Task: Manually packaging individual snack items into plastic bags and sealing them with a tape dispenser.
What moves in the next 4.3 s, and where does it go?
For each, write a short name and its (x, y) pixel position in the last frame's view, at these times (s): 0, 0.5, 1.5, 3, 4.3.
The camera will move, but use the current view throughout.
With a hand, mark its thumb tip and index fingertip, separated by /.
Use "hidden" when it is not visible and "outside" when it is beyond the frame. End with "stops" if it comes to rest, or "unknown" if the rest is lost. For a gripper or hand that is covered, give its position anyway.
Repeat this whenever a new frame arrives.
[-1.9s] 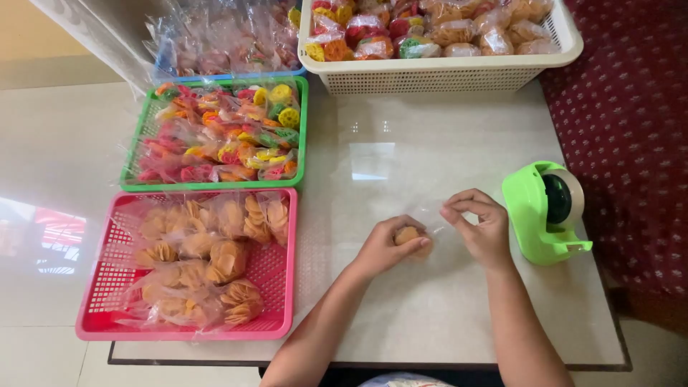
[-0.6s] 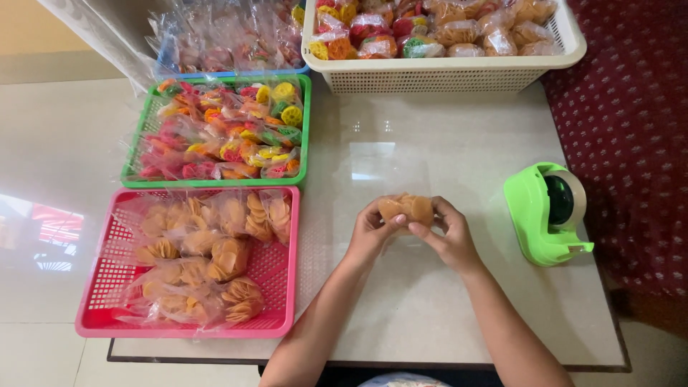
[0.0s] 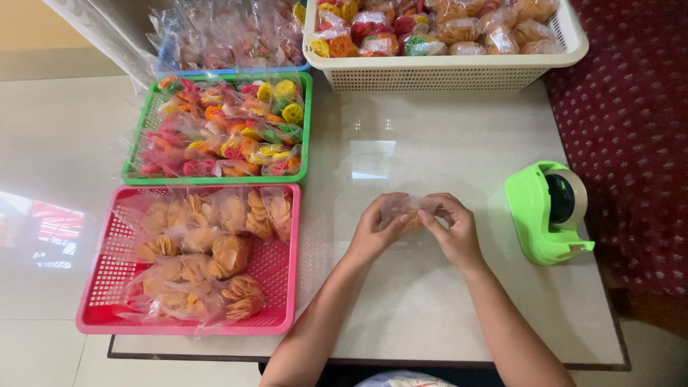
clear plastic bag of tan snack chips: (407, 216) (408, 220) (407, 217) (411, 237) (420, 242)
left hand: (410, 215)/(408, 195) (415, 225)/(404, 215) (426, 220)/(426, 206) (422, 243)/(422, 228) (417, 232)/(429, 210)
right hand: (419, 211)/(419, 204) (418, 217)/(419, 216) (423, 213)/(424, 214) (471, 192)/(468, 189) (443, 219)/(440, 217)

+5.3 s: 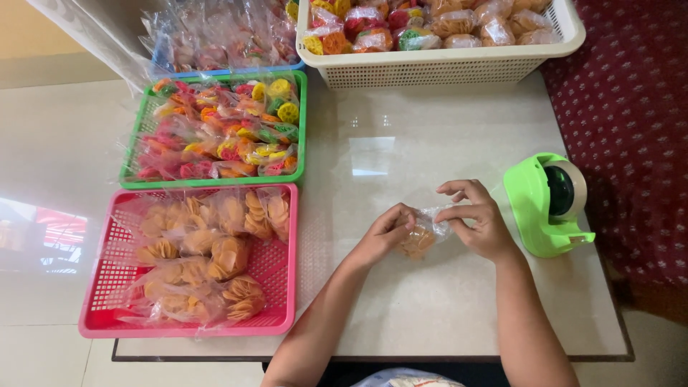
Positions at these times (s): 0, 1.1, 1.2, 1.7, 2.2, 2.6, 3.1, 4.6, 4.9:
clear plastic bag of tan snack chips: (419, 233) (419, 233) (420, 234) (419, 232) (415, 231) (415, 230) (419, 228) (404, 218) (405, 223)
left hand: (413, 226)/(416, 227) (416, 230)/(411, 208) (417, 235)/(416, 212) (415, 230)/(411, 208) (413, 231)/(408, 205) (413, 220)/(406, 212) (414, 218)/(405, 214) (395, 213)/(405, 201) (394, 218)/(407, 192)
right hand: (447, 214)/(435, 222) (431, 213)/(433, 197) (431, 213)/(435, 194) (447, 198)/(448, 195) (428, 212)/(431, 200) (432, 203)/(433, 202) (438, 199)/(441, 197) (413, 206)/(422, 193) (411, 207)/(420, 196)

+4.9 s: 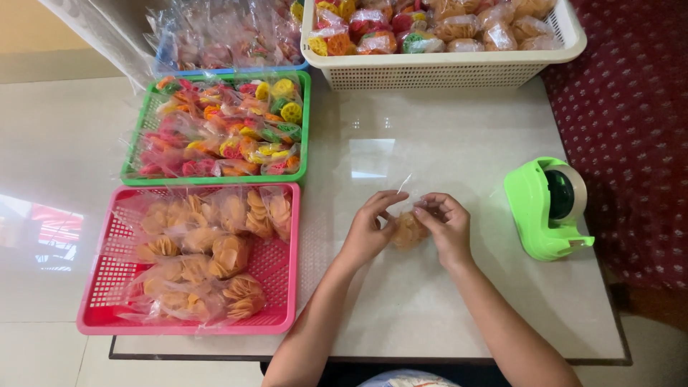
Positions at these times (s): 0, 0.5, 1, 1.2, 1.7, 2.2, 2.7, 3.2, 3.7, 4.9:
left hand: (395, 221)/(409, 195) (397, 222)/(409, 193) (398, 225)/(405, 196) (399, 226)/(406, 197) (401, 228)/(409, 197) (402, 226)/(412, 198) (399, 225)/(409, 195) (399, 226)/(409, 195) (402, 225)/(412, 197) (405, 220)/(406, 214)
right hand: (413, 210)/(421, 200) (412, 212)/(418, 196) (414, 213)/(413, 197) (416, 213)/(414, 198) (419, 209)/(416, 207) (420, 210)/(418, 210) (420, 206)/(422, 201) (427, 201)/(421, 196) (419, 203)/(418, 205) (413, 215)/(411, 214)

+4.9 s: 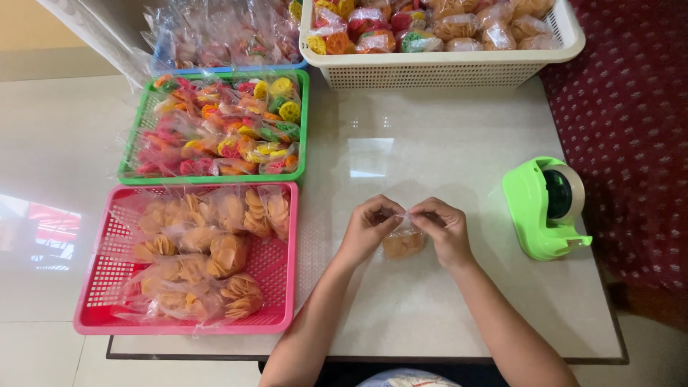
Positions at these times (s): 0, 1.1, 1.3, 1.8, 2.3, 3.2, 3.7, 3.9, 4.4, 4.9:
clear plastic bag of tan snack chips: (403, 238) (402, 235) (403, 235) (402, 233) (403, 231) (404, 222) (403, 217) (405, 215) (402, 215) (407, 211)
left hand: (404, 220)/(405, 213) (404, 218)/(401, 216) (403, 217)/(400, 216) (404, 219)/(403, 216) (397, 221)/(399, 213) (405, 223)/(408, 208) (400, 216)/(408, 206) (401, 214)/(409, 204) (390, 210)/(404, 202) (406, 221)/(412, 206)

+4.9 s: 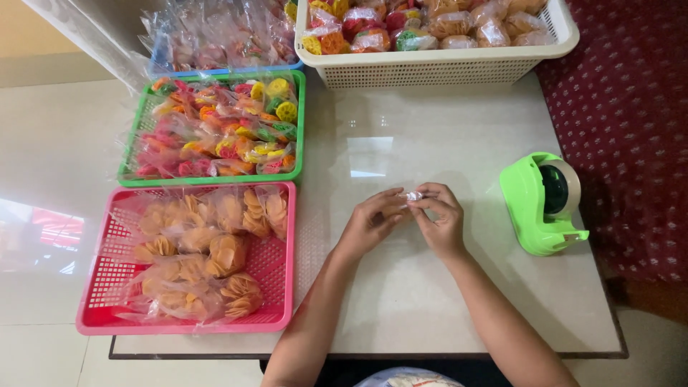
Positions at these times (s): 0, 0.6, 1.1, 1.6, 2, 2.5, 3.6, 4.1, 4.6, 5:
clear plastic bag of tan snack chips: (404, 207) (406, 209) (408, 210) (406, 208) (403, 210) (400, 205) (391, 200) (392, 197) stops
left hand: (403, 217)/(408, 202) (402, 220)/(411, 204) (408, 220)/(417, 213) (408, 219)/(417, 209) (404, 224)/(413, 217) (398, 216)/(404, 208) (395, 213)/(394, 197) stops
right hand: (411, 203)/(410, 203) (434, 190)/(428, 190) (426, 195)/(427, 196) (422, 190)/(431, 179) (416, 210)/(412, 195) (428, 196)/(425, 193) (575, 221)/(562, 227) (568, 223)/(561, 231) (582, 240)/(571, 251) (579, 245)/(570, 257)

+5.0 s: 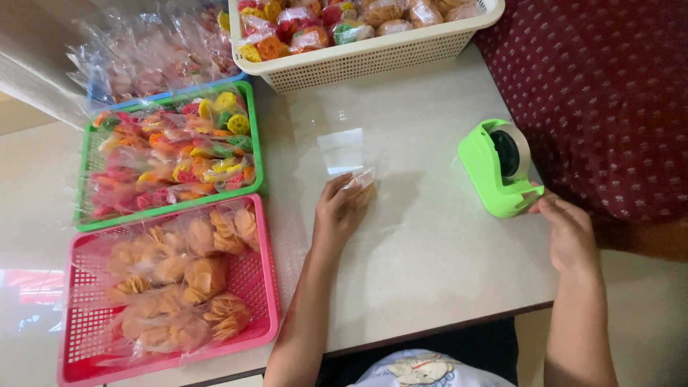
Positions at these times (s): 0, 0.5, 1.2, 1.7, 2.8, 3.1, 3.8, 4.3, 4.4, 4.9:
small piece of clear tape: hidden hidden hidden hidden (549, 220) (401, 211) (368, 186) stops
right hand: (543, 200)/(537, 213) (578, 189)/(537, 213) (542, 197)/(539, 217) (531, 200)/(529, 213) (559, 214)/(549, 226) (401, 207)/(400, 215) (368, 188)/(369, 197) (371, 189)/(371, 198) stops

